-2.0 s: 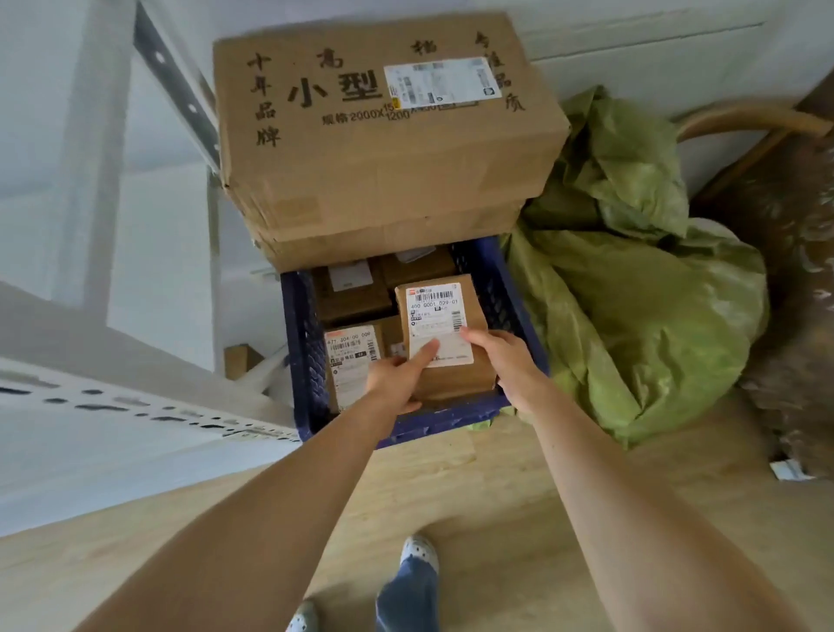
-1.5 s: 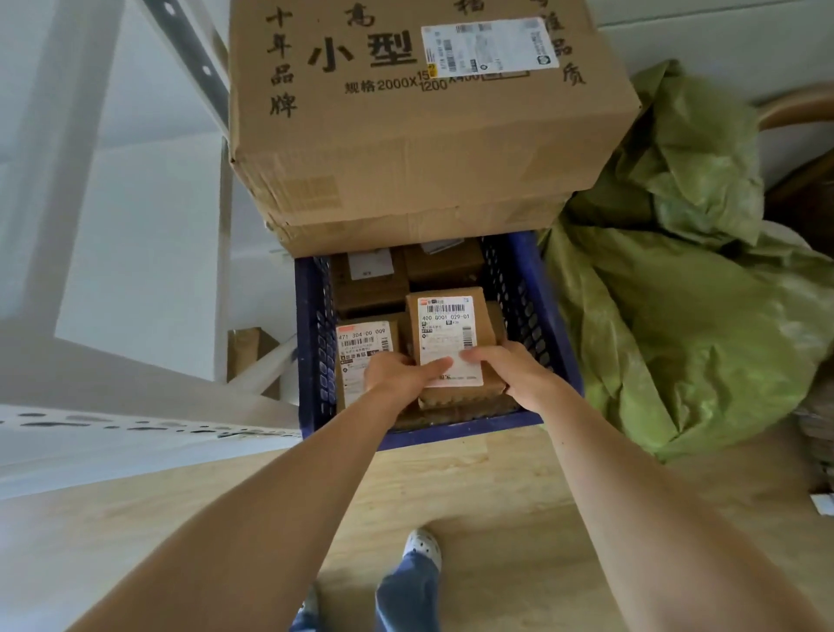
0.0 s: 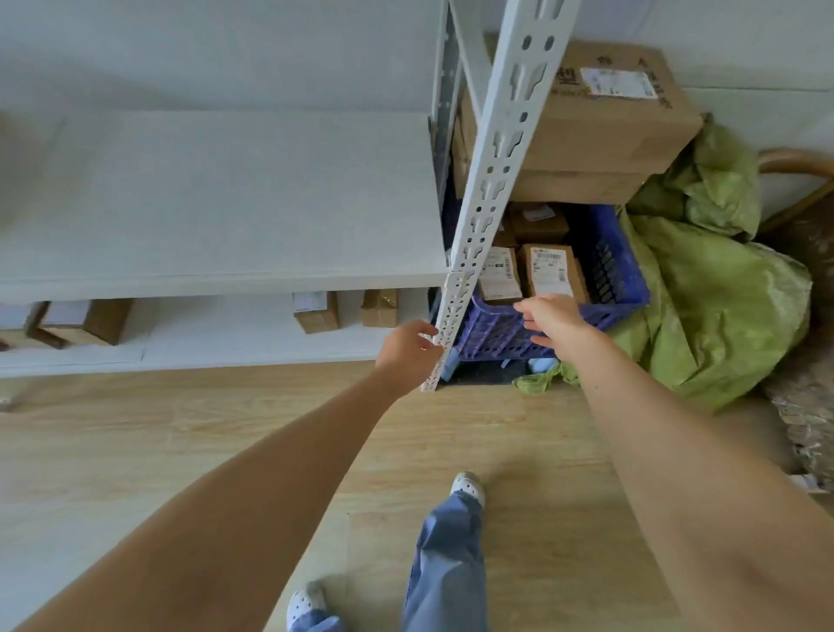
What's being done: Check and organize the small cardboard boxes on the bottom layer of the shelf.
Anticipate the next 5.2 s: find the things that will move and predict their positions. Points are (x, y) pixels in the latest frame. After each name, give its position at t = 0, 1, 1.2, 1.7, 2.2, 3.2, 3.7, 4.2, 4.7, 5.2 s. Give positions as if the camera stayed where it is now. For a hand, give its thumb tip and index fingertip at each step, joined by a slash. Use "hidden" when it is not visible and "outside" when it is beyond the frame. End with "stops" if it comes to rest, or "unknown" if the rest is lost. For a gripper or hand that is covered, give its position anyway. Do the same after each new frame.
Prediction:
small cardboard box with blue-logo label: (315, 310) (315, 310) (315, 310) (316, 294) (290, 329) (106, 322) (64, 312) (63, 312) (101, 334) (103, 340)
left hand: (435, 345)/(435, 331) (271, 338)/(272, 335) (282, 321)/(282, 319) (294, 300)/(304, 307) (264, 331)/(275, 346) (88, 341)/(93, 342) (2, 309)/(55, 341) (12, 312)/(55, 318) (49, 340)/(77, 347) (33, 332)/(67, 324)
right hand: (516, 306)/(520, 307) (321, 319)/(338, 314) (318, 307)/(342, 305) (324, 294)/(331, 297) (296, 333)/(306, 334) (70, 330)/(115, 331) (65, 311)/(84, 310) outside/(117, 310) (129, 335)/(155, 311) (85, 328)/(112, 342)

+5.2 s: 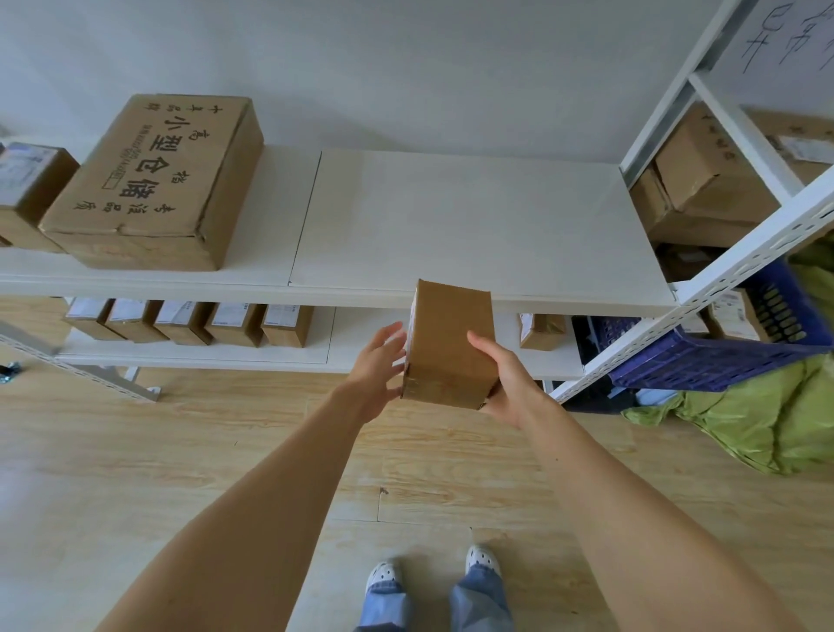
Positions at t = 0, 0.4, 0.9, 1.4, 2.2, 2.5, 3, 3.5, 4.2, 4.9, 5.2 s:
small cardboard box with blue-logo label: (450, 344) (441, 340) (453, 326) (449, 333) (460, 329) (456, 343) (466, 341) (459, 346) (472, 355) (461, 353) (452, 359)
left hand: (405, 333)/(406, 328) (425, 338)/(409, 347) (398, 311)/(415, 317) (409, 321)/(410, 331) (407, 342)/(423, 342) (414, 365)/(426, 341) (463, 338)/(436, 319) (452, 338)/(431, 318) (482, 348)/(454, 363) (445, 338)/(419, 337) (447, 341)/(412, 353)
right hand: (461, 334)/(453, 346) (474, 346)/(470, 348) (478, 394)/(464, 365) (469, 328)/(472, 338) (496, 390)/(476, 332) (472, 354)/(479, 345) (477, 328)/(480, 342) (472, 340)/(480, 348) (475, 336)/(478, 355) (458, 334)/(471, 348) (450, 336)/(462, 353)

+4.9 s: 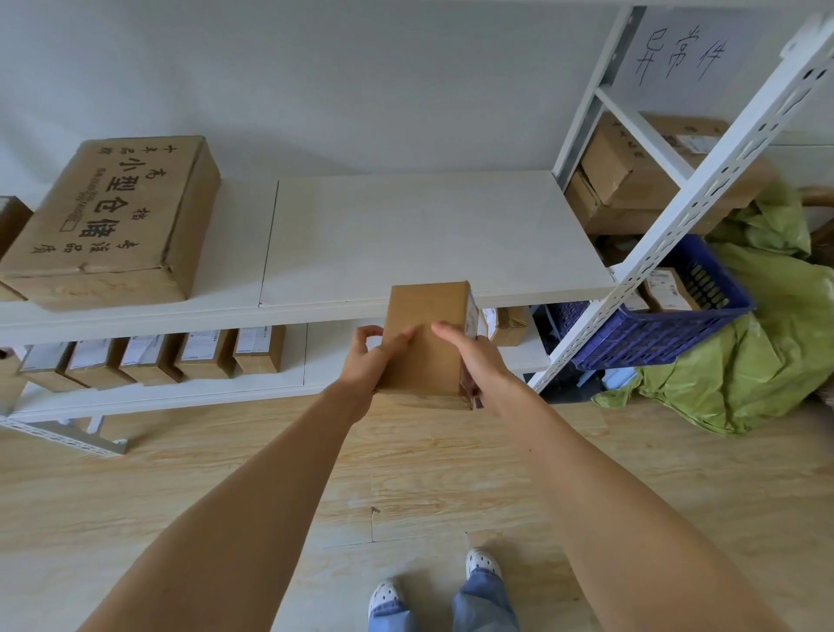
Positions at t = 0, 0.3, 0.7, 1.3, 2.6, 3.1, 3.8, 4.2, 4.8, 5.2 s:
small cardboard box with blue-logo label: (430, 343) (423, 349) (425, 348) (427, 338) (434, 356) (435, 362) (429, 352) (416, 359) (424, 368) (418, 402)
left hand: (414, 330)/(391, 335) (416, 332)/(386, 351) (380, 315)/(387, 352) (421, 321)/(405, 312) (405, 344)/(386, 338) (426, 327)/(415, 333) (428, 349)/(418, 370) (393, 325)/(406, 365) (428, 364)/(414, 367) (410, 337)/(410, 371)
right hand: (425, 323)/(440, 340) (417, 324)/(432, 345) (442, 329)/(464, 324) (427, 316)/(435, 333) (453, 326)/(447, 344) (442, 338)/(435, 360) (433, 337)/(441, 349) (428, 366)/(434, 350) (422, 373)/(424, 372) (440, 338)/(426, 391)

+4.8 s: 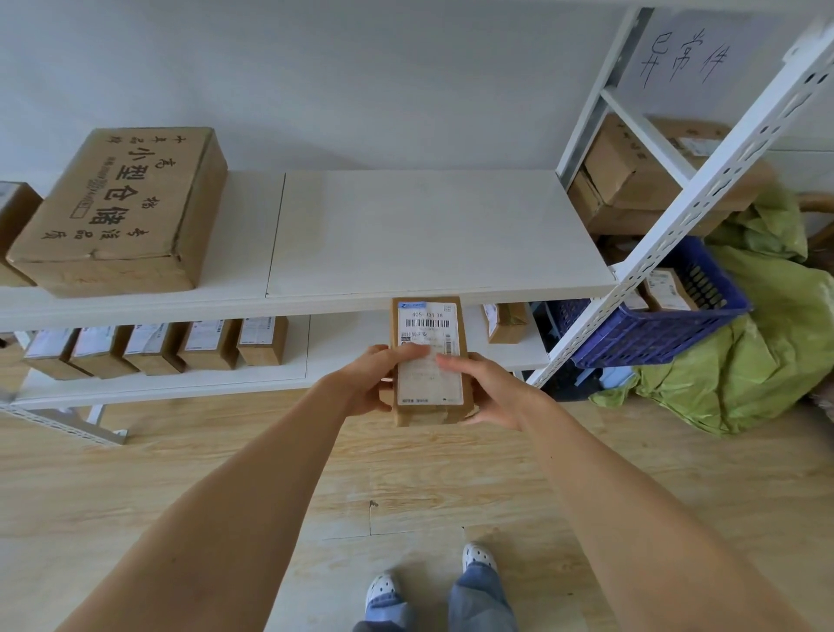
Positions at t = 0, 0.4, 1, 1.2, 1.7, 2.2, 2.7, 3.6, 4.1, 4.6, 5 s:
small cardboard box with blue-logo label: (430, 358) (423, 392) (416, 383) (410, 380) (413, 378) (398, 348) (394, 338) stops
left hand: (434, 354)/(420, 357) (418, 327)/(416, 362) (403, 324)/(414, 360) (377, 309)/(403, 340) (387, 354)/(401, 378) (390, 362)/(384, 364) (386, 355)/(381, 350) (413, 363)/(410, 365) (490, 331)/(482, 332) (499, 318)/(492, 314) (501, 342)/(495, 334)
right hand: (429, 362)/(429, 362) (446, 329)/(431, 381) (459, 328)/(426, 369) (438, 339)/(421, 367) (418, 359)/(424, 373) (400, 356)/(406, 353) (403, 347)/(404, 341) (452, 351)/(455, 340) (520, 328)/(531, 332) (524, 322)/(522, 324) (522, 338)/(518, 345)

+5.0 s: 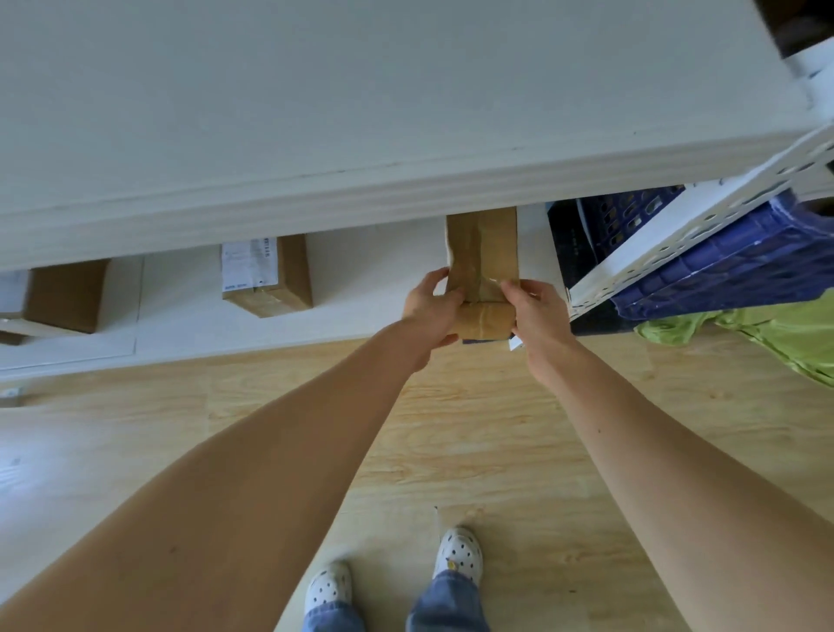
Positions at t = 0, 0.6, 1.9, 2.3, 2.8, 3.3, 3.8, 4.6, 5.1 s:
dented taped cardboard box with red-logo label: (481, 271) (318, 401) hidden hidden hidden hidden hidden hidden hidden
left hand: (458, 291)/(452, 269) (223, 411)/(274, 403) unknown
right hand: (502, 281)/(494, 296) (334, 454)/(345, 425) unknown

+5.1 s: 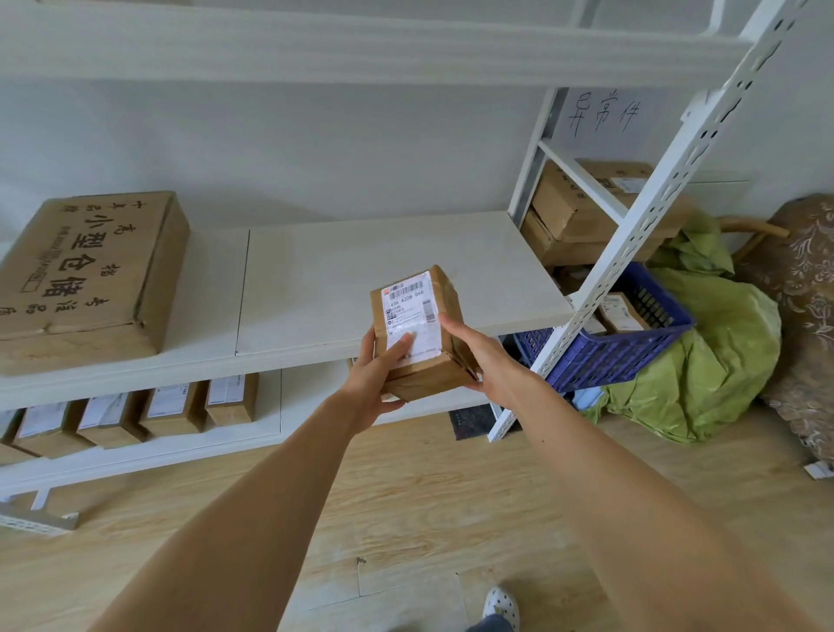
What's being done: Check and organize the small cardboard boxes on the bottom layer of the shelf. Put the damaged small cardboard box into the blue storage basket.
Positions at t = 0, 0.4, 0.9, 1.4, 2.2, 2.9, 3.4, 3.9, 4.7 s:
dented taped cardboard box with red-logo label: (420, 331) (412, 350) (412, 347) (416, 359) (559, 365) (705, 353) (692, 316) (648, 287) (628, 299)
left hand: (413, 336)/(393, 323) (404, 364)/(404, 364) (402, 352)/(402, 358) (415, 367)/(394, 359) (558, 374)/(545, 380) (719, 360)/(673, 363) (701, 319)/(668, 324) (647, 293)/(632, 301) (631, 309)/(616, 314)
right hand: (434, 317)/(437, 337) (431, 357)/(424, 356) (429, 355)/(422, 351) (428, 362)/(429, 357) (570, 361)/(559, 366) (726, 338)/(698, 353) (706, 314)/(697, 320) (661, 290)/(653, 293) (645, 307)/(637, 307)

